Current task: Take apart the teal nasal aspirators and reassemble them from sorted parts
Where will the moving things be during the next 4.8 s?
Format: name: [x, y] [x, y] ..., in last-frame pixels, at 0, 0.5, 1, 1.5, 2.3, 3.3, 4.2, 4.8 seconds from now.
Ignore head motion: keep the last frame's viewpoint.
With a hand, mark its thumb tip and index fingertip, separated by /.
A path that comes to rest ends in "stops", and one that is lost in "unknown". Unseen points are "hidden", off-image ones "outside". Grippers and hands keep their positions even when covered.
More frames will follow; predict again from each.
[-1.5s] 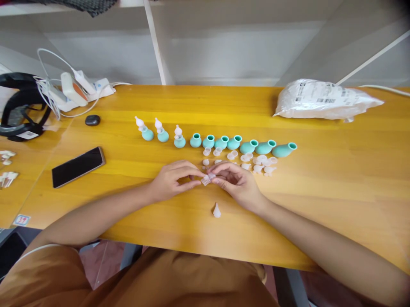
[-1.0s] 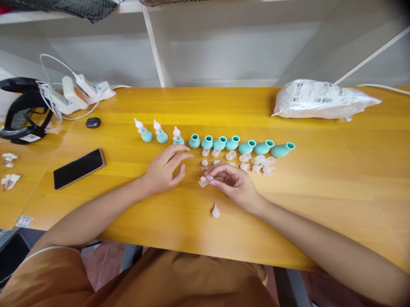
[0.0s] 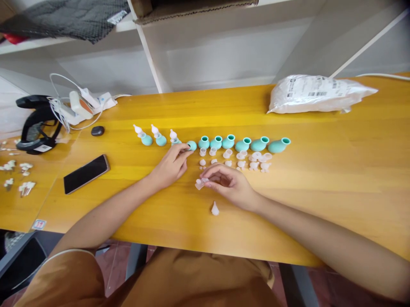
teal aspirator bulb: [192, 146] [190, 171] [191, 177] [189, 179] [187, 176] [189, 178] [189, 183] [192, 188]
clear plastic chamber: [201, 183] [205, 180] [209, 175] [209, 176] [204, 178] [212, 177] [207, 184] [207, 189]
left hand: [184, 160]/[196, 153] [190, 178]/[192, 174] [193, 184]/[200, 172] [195, 189]/[200, 178] [195, 183]/[196, 174] [195, 184]/[198, 177] [198, 187]/[200, 183] [203, 194]/[203, 186]
right hand: [206, 184]/[205, 180] [209, 179]/[209, 176] [213, 176]/[214, 174] [212, 180]/[216, 176] [208, 183]/[210, 176] [209, 181]/[210, 176] [205, 190]/[208, 187] [205, 195]/[207, 192]

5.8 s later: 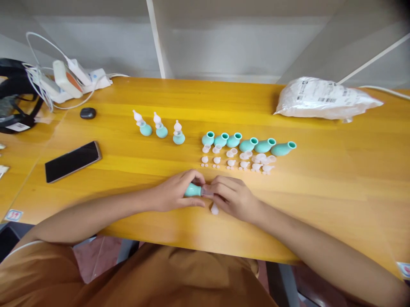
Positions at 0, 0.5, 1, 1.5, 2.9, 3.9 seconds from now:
teal aspirator bulb: [193, 190] [192, 175] [193, 182] [186, 168] [189, 175] [189, 179]
clear plastic chamber: [207, 191] [210, 181] [208, 187] [203, 171] [206, 180] [205, 180]
white cone nozzle tip: [215, 209] [215, 209] [215, 209] [215, 209] [215, 181] [214, 180]
left hand: [206, 203]/[203, 185] [201, 183]/[198, 174] [202, 187]/[197, 182] [195, 169]/[193, 167] [199, 181]/[197, 176] [199, 186]/[201, 177]
right hand: [207, 196]/[202, 193] [206, 188]/[211, 185] [206, 193]/[208, 188] [212, 223]/[209, 209] [210, 187]/[214, 182] [212, 185]/[211, 184]

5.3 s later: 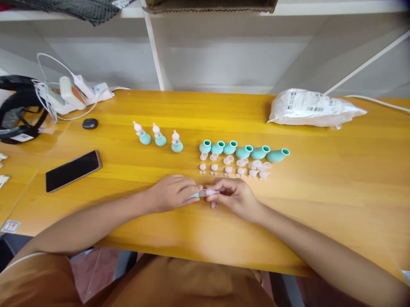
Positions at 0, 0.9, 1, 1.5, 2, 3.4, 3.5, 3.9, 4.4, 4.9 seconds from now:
teal aspirator bulb: [193, 195] [186, 186] [186, 186] [188, 189] [188, 187] [189, 151] stops
clear plastic chamber: [202, 194] [201, 185] [200, 185] [203, 190] [198, 184] [191, 145] stops
white cone nozzle tip: [211, 193] [209, 184] [209, 184] [211, 187] [201, 182] [191, 140] stops
left hand: [199, 199]/[200, 191] [197, 191]/[196, 182] [197, 191]/[197, 182] [198, 198]/[198, 185] [194, 193]/[195, 184] [194, 197]/[198, 200] [194, 197]/[198, 199] [191, 193]/[196, 197] [187, 182]/[193, 184] [188, 181]/[193, 185]
right hand: [207, 198]/[209, 196] [217, 187]/[213, 185] [217, 187]/[213, 185] [218, 186]/[216, 187] [207, 178]/[210, 186] [189, 138]/[190, 139] [193, 136]/[194, 138] [223, 161]/[213, 162] [215, 177]/[205, 170] [209, 174]/[200, 170]

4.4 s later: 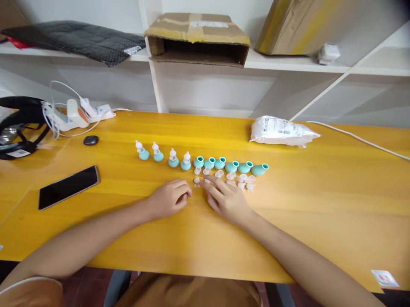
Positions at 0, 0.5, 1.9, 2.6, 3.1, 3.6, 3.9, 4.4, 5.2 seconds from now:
white cone nozzle tip: [197, 180] [198, 181] [207, 190] [200, 201] [200, 200] [201, 198] [199, 202] [199, 203] [199, 205]
tiny clear valve: [195, 186] hidden [192, 187] [192, 195] [194, 194] [197, 199] [196, 201] [196, 203] hidden
left hand: [184, 195]/[189, 197] [185, 195]/[190, 198] [190, 189]/[193, 187] [187, 197]/[192, 196] [191, 197]/[193, 195] [194, 202]/[197, 200] [194, 203]/[196, 201] [196, 206]/[195, 203] [197, 207]/[194, 204]
right hand: [210, 190]/[200, 183] [204, 187]/[196, 183] [213, 192]/[206, 192] [207, 204]/[200, 203] [207, 202]/[207, 204] [205, 203]/[207, 202] [204, 205]/[206, 204] [204, 205]/[205, 206] [203, 207]/[205, 209]

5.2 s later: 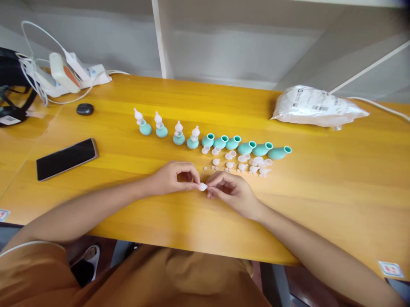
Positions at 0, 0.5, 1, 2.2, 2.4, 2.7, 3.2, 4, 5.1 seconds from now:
clear plastic chamber: [206, 150] [206, 150] [206, 150] [206, 150] [206, 150] [206, 150] [203, 150] hidden [195, 177]
left hand: [201, 188]/[198, 185] [202, 190]/[197, 187] [201, 196]/[200, 183] [199, 183]/[201, 179] [192, 169]/[206, 163] [191, 166]/[207, 157] [192, 165]/[208, 156] [186, 174]/[198, 170] [197, 183]/[196, 177]
right hand: [208, 189]/[209, 190] [209, 189]/[209, 191] [208, 187]/[208, 187] [208, 185]/[206, 188] [209, 185]/[206, 187] [214, 179]/[209, 179] [215, 178]/[209, 178] [219, 175]/[211, 174] [213, 176]/[203, 174]

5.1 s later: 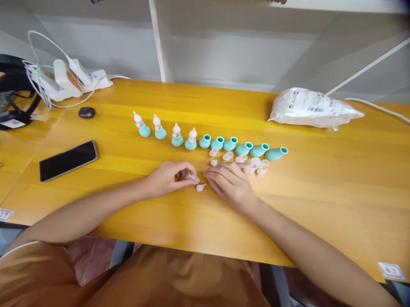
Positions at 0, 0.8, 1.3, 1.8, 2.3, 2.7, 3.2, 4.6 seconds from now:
clear plastic chamber: [193, 178] [198, 190] stops
left hand: [196, 183]/[194, 178] [203, 197]/[199, 189] [203, 201]/[199, 193] [203, 201]/[199, 192] [202, 202]/[199, 193] [202, 200]/[199, 192] stops
right hand: [211, 177]/[201, 175] [206, 190]/[205, 187] [203, 195]/[200, 194] [202, 194]/[201, 190] [201, 197]/[201, 192] [202, 197]/[202, 190] [203, 196]/[200, 192] [204, 191]/[204, 190]

